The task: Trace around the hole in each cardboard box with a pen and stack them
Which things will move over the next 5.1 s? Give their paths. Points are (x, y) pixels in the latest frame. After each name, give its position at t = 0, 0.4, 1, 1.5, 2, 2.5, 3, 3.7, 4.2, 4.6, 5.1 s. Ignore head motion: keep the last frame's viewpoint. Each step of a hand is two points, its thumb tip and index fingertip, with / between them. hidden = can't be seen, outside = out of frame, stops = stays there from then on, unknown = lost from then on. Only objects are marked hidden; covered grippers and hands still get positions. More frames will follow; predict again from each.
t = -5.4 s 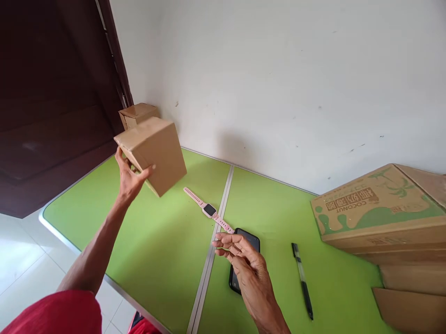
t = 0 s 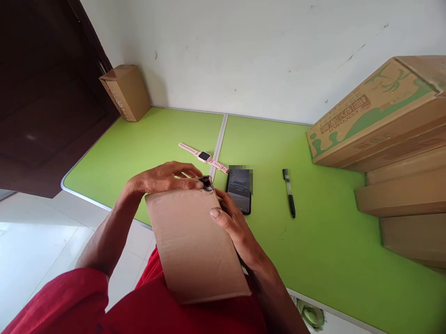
plain light brown cardboard box: (197, 243) (208, 253) (203, 246) (197, 244) (207, 248) (209, 254) (209, 253) (207, 253) (206, 250) (203, 250) (209, 254)
black and clear pen: (289, 193) (289, 193) (289, 193) (290, 186) (351, 193) (317, 232) (326, 231) (271, 192) stops
black smartphone: (239, 190) (239, 190) (239, 190) (239, 190) (239, 190) (239, 190) (239, 190) (239, 190) (239, 190) (249, 193) (339, 224)
left hand: (205, 183)/(204, 179) (232, 202)/(224, 195) (221, 196)/(219, 198) (206, 195)/(214, 179) (206, 201)/(225, 188) (214, 209)/(228, 190) (214, 209)/(229, 192) (208, 206)/(223, 188) (208, 204)/(223, 187) (205, 203)/(220, 186) (212, 207)/(225, 187)
right hand: (212, 205)/(207, 190) (230, 193)/(221, 185) (234, 199)/(214, 195) (278, 191)/(280, 198) (312, 183)/(316, 189) (257, 212)/(261, 207) (272, 218)/(271, 221) (268, 201)/(268, 213) (228, 196)/(248, 193) (241, 199)/(244, 199) (401, 222)/(287, 200)

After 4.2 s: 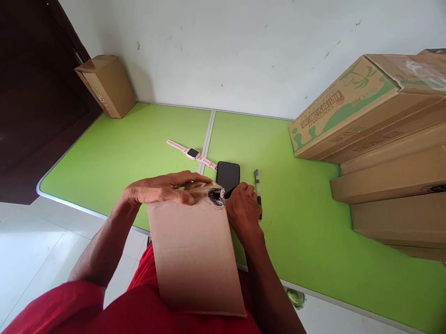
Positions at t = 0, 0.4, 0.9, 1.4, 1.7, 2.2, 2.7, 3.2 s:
plain light brown cardboard box: (195, 250) (192, 251) (198, 254) (176, 254) (175, 255) (196, 255) (196, 255) (181, 240)
black smartphone: (228, 179) (235, 189) hidden hidden hidden (283, 236) (232, 207) (229, 209)
left hand: (196, 204)/(211, 185) (192, 203)/(208, 183) (199, 206)/(213, 185) (200, 205)/(206, 192) (198, 206)/(211, 191) (192, 205)/(209, 186) (192, 203)/(209, 184) (170, 179)/(187, 148)
right hand: (217, 192)/(236, 188) (229, 195)/(233, 195) (372, 213)/(271, 197) (265, 238)/(209, 236) (267, 237)/(205, 238) (306, 215)/(254, 207) (234, 197)/(235, 210) (256, 218)/(249, 210)

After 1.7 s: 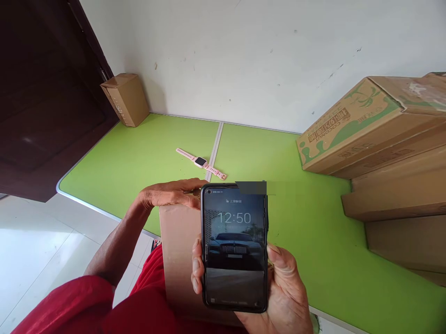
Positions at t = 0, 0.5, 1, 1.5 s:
plain light brown cardboard box: (183, 255) (202, 258) (202, 257) (189, 240)
black smartphone: (235, 247) (285, 238) (238, 216) (235, 218)
left hand: (207, 209)/(218, 197) (201, 208)/(217, 192) (201, 207)/(216, 191) (183, 182)/(198, 156)
right hand: (271, 240)/(213, 236) (309, 223)/(260, 214) (240, 205)/(241, 219) (263, 228)/(256, 221)

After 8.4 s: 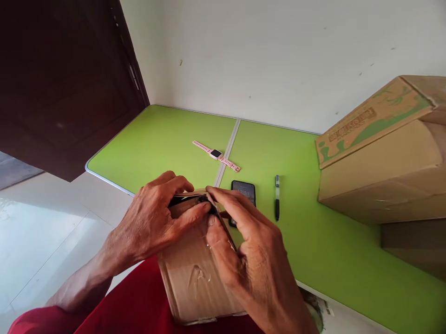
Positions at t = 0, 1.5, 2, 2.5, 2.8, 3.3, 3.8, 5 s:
small taped brown cardboard box: (201, 260) (220, 261) (218, 258) (219, 258) (220, 255) (221, 259) (218, 257) (195, 266)
black and clear pen: (277, 198) hidden (217, 201) (334, 196) (287, 190) (271, 188) (271, 188) hidden
left hand: (205, 202)/(197, 200) (240, 251)/(227, 199) (239, 248)/(224, 201) (238, 247)/(227, 201) (236, 241)/(223, 199) (232, 239)/(225, 198) (230, 238)/(222, 199) (197, 229)/(199, 222)

